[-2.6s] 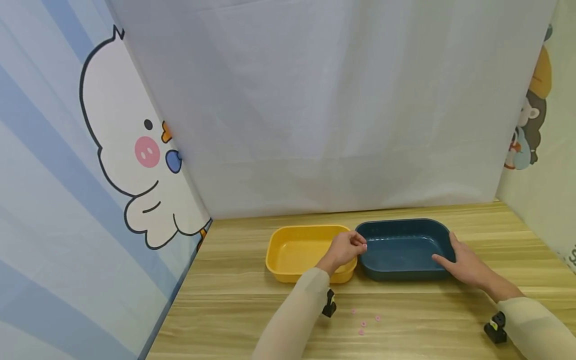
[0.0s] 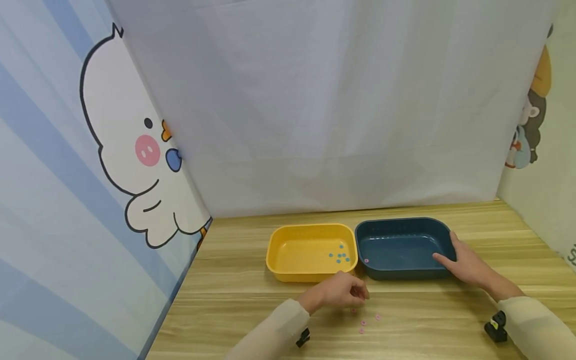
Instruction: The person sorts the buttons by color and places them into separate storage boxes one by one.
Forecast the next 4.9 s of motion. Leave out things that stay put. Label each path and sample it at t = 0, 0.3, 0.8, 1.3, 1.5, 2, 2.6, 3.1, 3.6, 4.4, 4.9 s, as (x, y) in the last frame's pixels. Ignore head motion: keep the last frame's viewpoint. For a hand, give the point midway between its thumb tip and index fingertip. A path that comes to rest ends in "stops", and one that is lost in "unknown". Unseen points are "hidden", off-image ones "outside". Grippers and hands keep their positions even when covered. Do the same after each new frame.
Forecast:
small pink button: (354, 311) (354, 311) (354, 311) (354, 312) (354, 312) (353, 312) (360, 303) (364, 287) (367, 268) (375, 251) (375, 247)
left hand: (357, 294) (353, 300) (349, 302) (347, 304) (347, 304) (345, 304) (351, 296) (357, 283) (360, 264) (367, 248) (367, 244)

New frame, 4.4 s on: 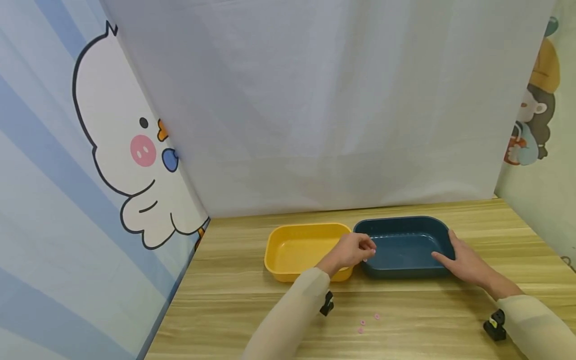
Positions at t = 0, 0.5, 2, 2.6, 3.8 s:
left hand: (367, 248) (367, 244) (367, 239) (366, 264) (357, 316)

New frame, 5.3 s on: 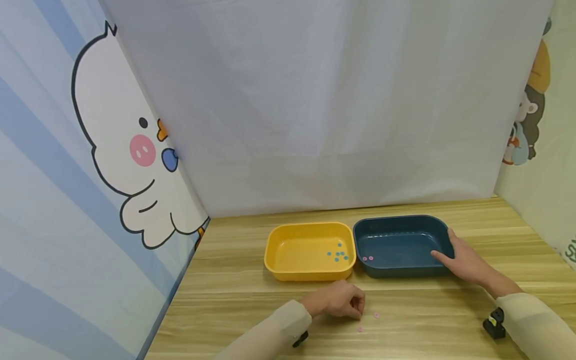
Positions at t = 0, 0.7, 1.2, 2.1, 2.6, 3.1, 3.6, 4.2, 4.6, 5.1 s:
small pink button: (361, 317) (371, 293) (376, 272) (384, 255) (382, 251) (381, 249) (381, 246) (383, 259) stops
left hand: (352, 307) (363, 286) (368, 267) (375, 251) (375, 248) (374, 244) (374, 241) (372, 241) (373, 269) (361, 312)

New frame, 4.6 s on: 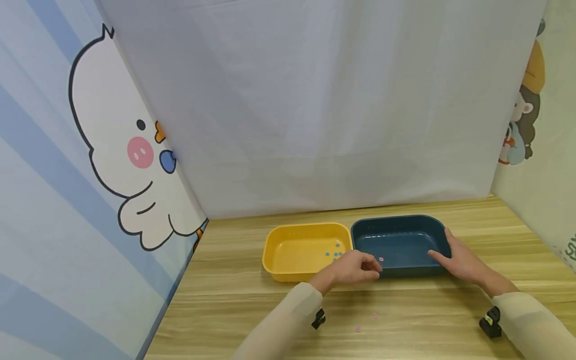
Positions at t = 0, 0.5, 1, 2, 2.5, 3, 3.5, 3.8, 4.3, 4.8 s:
small pink button: (358, 329) (358, 329) (359, 328) (361, 326) (362, 325) (363, 314) (371, 300) (371, 290) (372, 270) (370, 250)
left hand: (371, 269) (359, 313) (356, 319) (354, 317) (353, 316) (355, 306) (363, 294) (364, 285) (365, 265) (363, 246)

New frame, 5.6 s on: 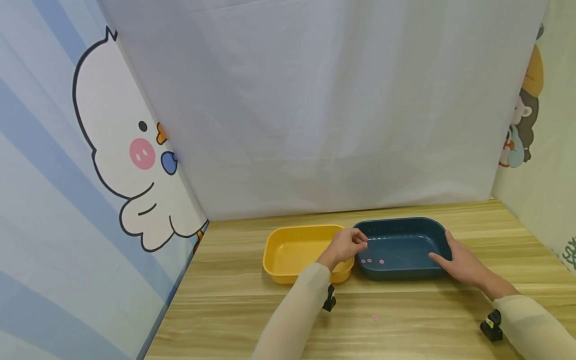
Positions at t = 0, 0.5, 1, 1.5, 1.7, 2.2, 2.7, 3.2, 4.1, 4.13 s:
left hand: (359, 241) (359, 239) (356, 235) (356, 234) (357, 236) (367, 264) (369, 308) (368, 312) stops

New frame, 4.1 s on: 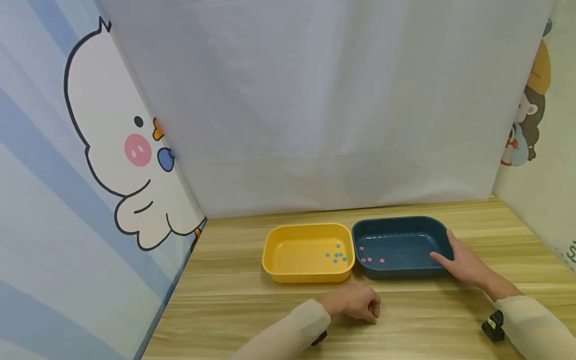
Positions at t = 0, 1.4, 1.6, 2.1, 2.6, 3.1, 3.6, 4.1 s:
small pink button: (375, 318) (385, 286) (386, 270) (387, 252) (386, 243) (383, 240) (380, 237) (380, 253)
left hand: (365, 311) (376, 280) (378, 267) (379, 249) (377, 239) (375, 236) (372, 231) unknown

